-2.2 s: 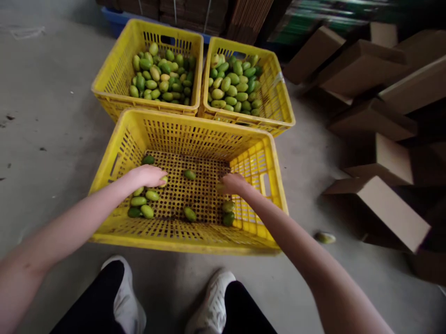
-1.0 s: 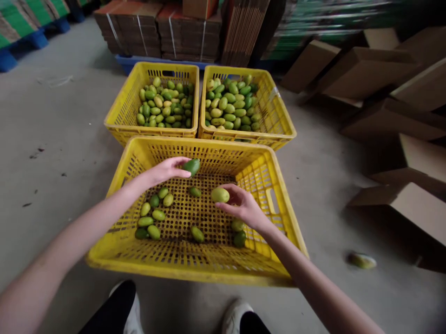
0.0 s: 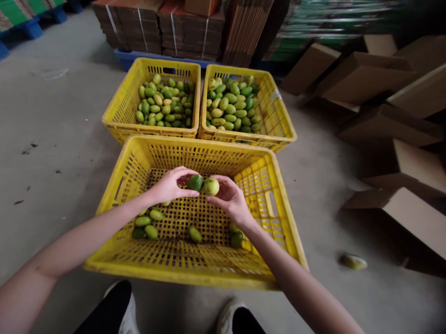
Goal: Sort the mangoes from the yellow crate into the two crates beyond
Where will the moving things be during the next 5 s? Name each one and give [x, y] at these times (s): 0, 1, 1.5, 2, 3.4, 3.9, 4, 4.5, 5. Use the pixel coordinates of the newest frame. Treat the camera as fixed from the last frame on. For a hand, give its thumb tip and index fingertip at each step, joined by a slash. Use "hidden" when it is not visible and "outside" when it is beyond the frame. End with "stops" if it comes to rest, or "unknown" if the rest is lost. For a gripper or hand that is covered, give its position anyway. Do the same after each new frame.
pale yellow-green mango: [211, 186] [208, 190] [214, 184] [212, 184] [211, 191] [210, 191] [214, 195] [214, 195] [219, 198]
dark green mango: [195, 183] [193, 186] [198, 184] [197, 181] [185, 183] [181, 183] [179, 186] [183, 183] [178, 184]
left hand: [199, 194]/[200, 178] [195, 171]/[196, 194] [204, 197]/[194, 179] [202, 192]/[194, 176] [193, 170]/[192, 182] [186, 171]/[187, 176] [190, 174]/[184, 177] [186, 170]/[191, 177] [180, 173]/[184, 176]
right hand: [206, 199]/[211, 179] [212, 191]/[206, 186] [209, 193]/[222, 173] [209, 194]/[219, 178] [212, 186]/[208, 185] [214, 183]/[206, 184] [213, 183]/[204, 185] [218, 180]/[212, 187] [217, 181]/[213, 189]

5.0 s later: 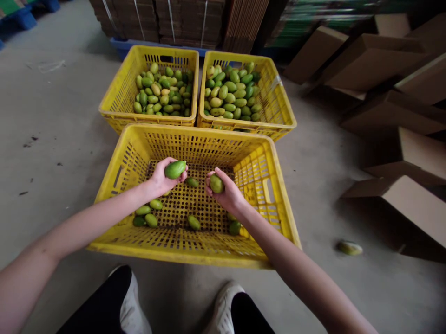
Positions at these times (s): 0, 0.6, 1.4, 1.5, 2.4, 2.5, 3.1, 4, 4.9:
pale yellow-green mango: [216, 184] [217, 186] [224, 190] [222, 190] [211, 176] [210, 176] [204, 176] [196, 174] [197, 174]
dark green mango: [175, 170] [176, 174] [184, 179] [185, 181] [197, 174] [197, 175] [207, 185] [213, 177] [211, 180]
left hand: [178, 161]/[182, 162] [183, 163]/[189, 168] [187, 168]/[199, 175] [189, 170]/[201, 175] [197, 170]/[197, 171] [197, 169]/[198, 173] [202, 183]/[205, 182] [200, 186]/[195, 168] [196, 165]/[199, 182]
right hand: [214, 166]/[211, 176] [214, 167]/[211, 179] [216, 175]/[216, 183] [215, 175]/[215, 183] [210, 169]/[208, 174] [211, 166]/[207, 176] [199, 185]/[201, 173] [211, 180]/[209, 171] [212, 167]/[210, 176]

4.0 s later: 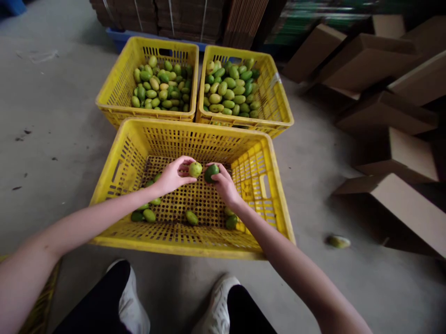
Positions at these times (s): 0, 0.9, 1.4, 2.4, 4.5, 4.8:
dark green mango: [212, 173] [210, 175] [209, 168] [206, 169] [244, 109] hidden
left hand: [199, 182]/[195, 164] [195, 160]/[198, 177] [195, 181]/[199, 161] [189, 161]/[191, 160] [180, 198]/[167, 192] [175, 201]/[169, 195]
right hand: [210, 175]/[208, 166] [211, 162]/[209, 172] [204, 178]/[211, 163] [212, 168]/[211, 167] [238, 121]/[240, 125] [222, 150]/[221, 154]

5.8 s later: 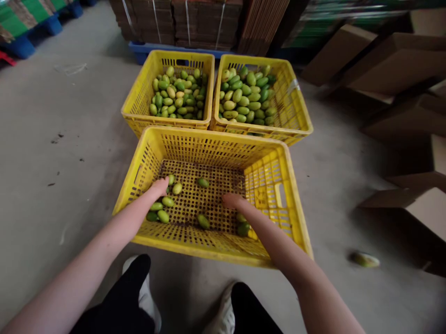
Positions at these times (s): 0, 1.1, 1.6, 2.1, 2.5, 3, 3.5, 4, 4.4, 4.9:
green mango: hidden [185, 163] [178, 160] [185, 163] [203, 165] [203, 170] [202, 169] [202, 175] [202, 173] [208, 179]
yellow-green mango: [241, 217] [241, 217] [241, 217] [233, 196] [221, 167] [220, 170] [214, 175] [220, 173] [221, 174] [224, 176]
left hand: [172, 195]/[171, 183] [181, 157]/[188, 159] [178, 149]/[188, 159] [184, 148]/[193, 164] [205, 167]/[206, 158] [206, 180]/[205, 164] [202, 179]/[203, 161] [203, 180]/[207, 171] [205, 184]/[202, 168] [208, 181]/[207, 179]

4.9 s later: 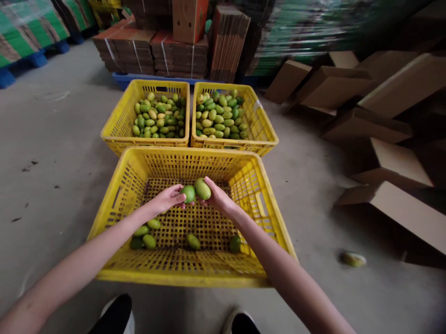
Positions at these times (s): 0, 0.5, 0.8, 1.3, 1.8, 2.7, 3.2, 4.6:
green mango: [188, 194] [186, 187] [186, 185] [183, 182] [172, 187] [168, 192] [167, 188] [174, 194]
left hand: [187, 195]/[189, 193] [184, 184]/[190, 190] [189, 197]/[186, 177] [184, 187]/[184, 175] [174, 176]/[177, 179] [174, 178]/[172, 183] [172, 174]/[173, 181] [174, 185]/[182, 190]
right hand: [203, 174]/[198, 192] [200, 175]/[190, 189] [196, 184]/[203, 174] [198, 183]/[200, 174] [195, 181]/[196, 185] [198, 178]/[197, 188] [197, 179]/[198, 187] [198, 185]/[195, 189]

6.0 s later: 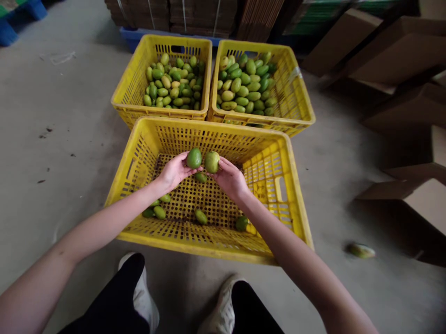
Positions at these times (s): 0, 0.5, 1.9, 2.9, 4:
left hand: [189, 153]/[195, 154] [186, 153]/[198, 160] [191, 204]/[181, 197] [173, 175]/[173, 171] [178, 174]/[178, 172]

